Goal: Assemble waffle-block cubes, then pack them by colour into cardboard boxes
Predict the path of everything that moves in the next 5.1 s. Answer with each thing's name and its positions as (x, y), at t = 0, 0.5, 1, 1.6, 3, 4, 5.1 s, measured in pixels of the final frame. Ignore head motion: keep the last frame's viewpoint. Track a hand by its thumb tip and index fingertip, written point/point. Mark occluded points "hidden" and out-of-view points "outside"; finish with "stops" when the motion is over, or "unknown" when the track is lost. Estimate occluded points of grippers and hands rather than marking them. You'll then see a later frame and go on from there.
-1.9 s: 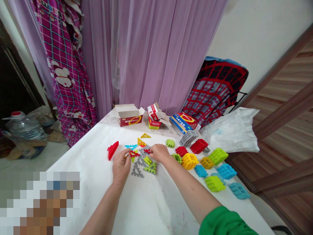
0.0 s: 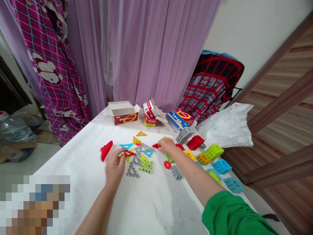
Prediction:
red triangle waffle piece: (129, 153) (129, 153) (130, 151) (140, 153) (157, 145) stops
grey triangle waffle piece: hidden hidden hidden hidden (144, 150) (142, 149) (156, 159)
left hand: (122, 154)/(125, 150) (111, 154)/(115, 148) (119, 153)/(120, 148) stops
right hand: (160, 148)/(159, 147) (147, 145)/(146, 146) (131, 156)/(130, 149) (145, 152)/(142, 152) (162, 147)/(160, 147) (145, 149)/(143, 146) (158, 162)/(154, 157)

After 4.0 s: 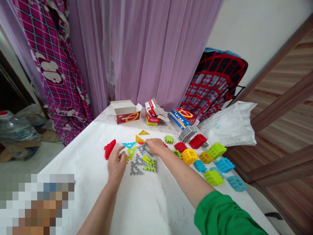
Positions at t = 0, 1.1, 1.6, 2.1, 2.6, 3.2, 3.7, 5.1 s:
grey triangle waffle piece: (145, 148) (159, 158) (157, 155) (158, 156) (160, 156) hidden hidden hidden
grey triangle waffle piece: (141, 149) (141, 149) (141, 149) (140, 150) (152, 143) (157, 155) (157, 155) hidden
grey triangle waffle piece: (139, 161) (139, 161) (139, 161) (139, 161) (139, 161) (139, 161) (139, 161) (135, 153)
right hand: (148, 148)/(146, 145) (161, 160)/(157, 155) (159, 154)/(157, 151) (142, 151)/(140, 150) (155, 146)/(153, 146) (161, 157)/(160, 158) (161, 158)/(159, 159) (139, 153)/(138, 154)

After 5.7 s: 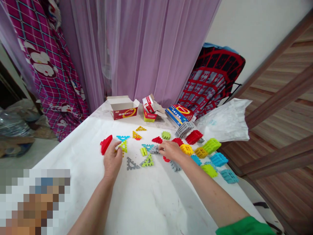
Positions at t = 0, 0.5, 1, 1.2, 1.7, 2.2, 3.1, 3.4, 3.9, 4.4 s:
grey triangle waffle piece: (132, 165) (132, 165) (132, 165) (132, 165) (136, 156) (131, 154) (155, 150) (154, 150) (158, 149) (158, 149)
yellow square waffle frame: (121, 154) (121, 154) (121, 154) (121, 154) (121, 154) (121, 154) (121, 154) (121, 154) (123, 158) (191, 172)
left hand: (120, 148)/(121, 143) (120, 148)/(121, 143) (120, 148)/(121, 143) (119, 148)/(121, 142) (118, 148)/(120, 142) (110, 148)/(114, 142) (112, 147)/(114, 142) (116, 148)/(116, 143) (121, 159)/(115, 154) (151, 164)/(157, 166)
right hand: (160, 151)/(160, 152) (159, 153)/(157, 152) (156, 152)/(156, 151) (139, 166)/(138, 160) (141, 148)/(138, 145) (137, 156)/(136, 156) (159, 152)/(158, 153) (160, 152)/(158, 151) (160, 167)/(157, 170) (168, 159)/(157, 163)

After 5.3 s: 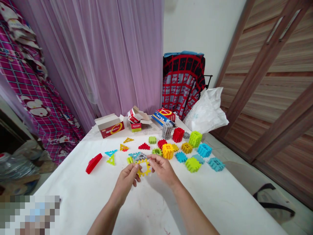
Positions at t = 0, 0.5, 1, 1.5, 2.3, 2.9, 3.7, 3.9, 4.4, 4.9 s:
yellow square waffle frame: (144, 168) (148, 161) (152, 167) (183, 147) (188, 146) stops
left hand: (141, 163)/(141, 171) (149, 166)/(147, 165) (150, 161)/(149, 164) (149, 155)/(147, 153) (124, 167)/(121, 161) (124, 168)/(122, 162) (124, 168)/(121, 162) (120, 166)/(119, 162) (106, 168)/(105, 161) (114, 162)/(113, 161)
right hand: (148, 162)/(146, 158) (152, 161)/(154, 157) (156, 177)/(152, 160) (180, 153)/(182, 145) (188, 148)/(193, 145) (188, 149)/(193, 147) (189, 149)/(194, 147) (185, 146)/(186, 143) (142, 179)/(138, 183) (143, 181)/(138, 184)

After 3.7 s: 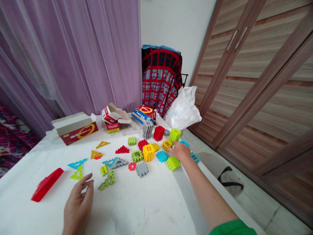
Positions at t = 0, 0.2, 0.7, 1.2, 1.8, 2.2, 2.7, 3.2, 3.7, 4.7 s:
lime triangle waffle piece: (77, 174) (77, 174) (77, 174) (80, 173) (86, 183) (90, 182) (85, 184) (86, 185) (82, 187) (76, 189)
grey triangle waffle piece: hidden hidden hidden hidden hidden hidden hidden (97, 189) (90, 196) (71, 198)
left hand: (93, 184)/(91, 176) (88, 183)/(87, 176) (67, 189)/(67, 179) (81, 177)/(79, 176) (80, 176)/(79, 173) (90, 183)/(92, 179) (90, 186)/(84, 179) (86, 189)/(86, 178) (88, 186)/(86, 178) (95, 186)/(98, 188)
right hand: (169, 148)/(174, 145) (166, 146)/(166, 143) (119, 192)/(115, 198) (120, 194)/(114, 199) (119, 195)/(115, 201) (119, 195)/(114, 201) (119, 191)/(116, 185) (114, 185)/(116, 181) (117, 187)/(116, 183) (117, 176)/(116, 181)

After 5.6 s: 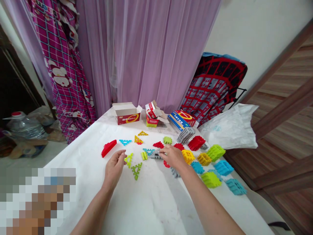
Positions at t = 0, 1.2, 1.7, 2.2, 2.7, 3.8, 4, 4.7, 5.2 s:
blue triangle waffle piece: (149, 151) (149, 151) (149, 151) (149, 151) (149, 151) (147, 150) (146, 148) (147, 167) (153, 166)
left hand: (124, 153)/(125, 151) (125, 154)/(125, 151) (125, 154)/(125, 152) (126, 154)/(125, 151) (125, 154)/(125, 151) (125, 153)/(124, 151) (124, 153)/(123, 151) (144, 171)/(145, 170) (130, 158)/(130, 158)
right hand: (161, 154)/(159, 154) (159, 157)/(158, 157) (158, 166)/(155, 169) (155, 164)/(152, 164) (156, 159)/(152, 153) (151, 148)/(149, 149) (150, 147)/(148, 147) (154, 168)/(151, 165) (158, 168)/(156, 163)

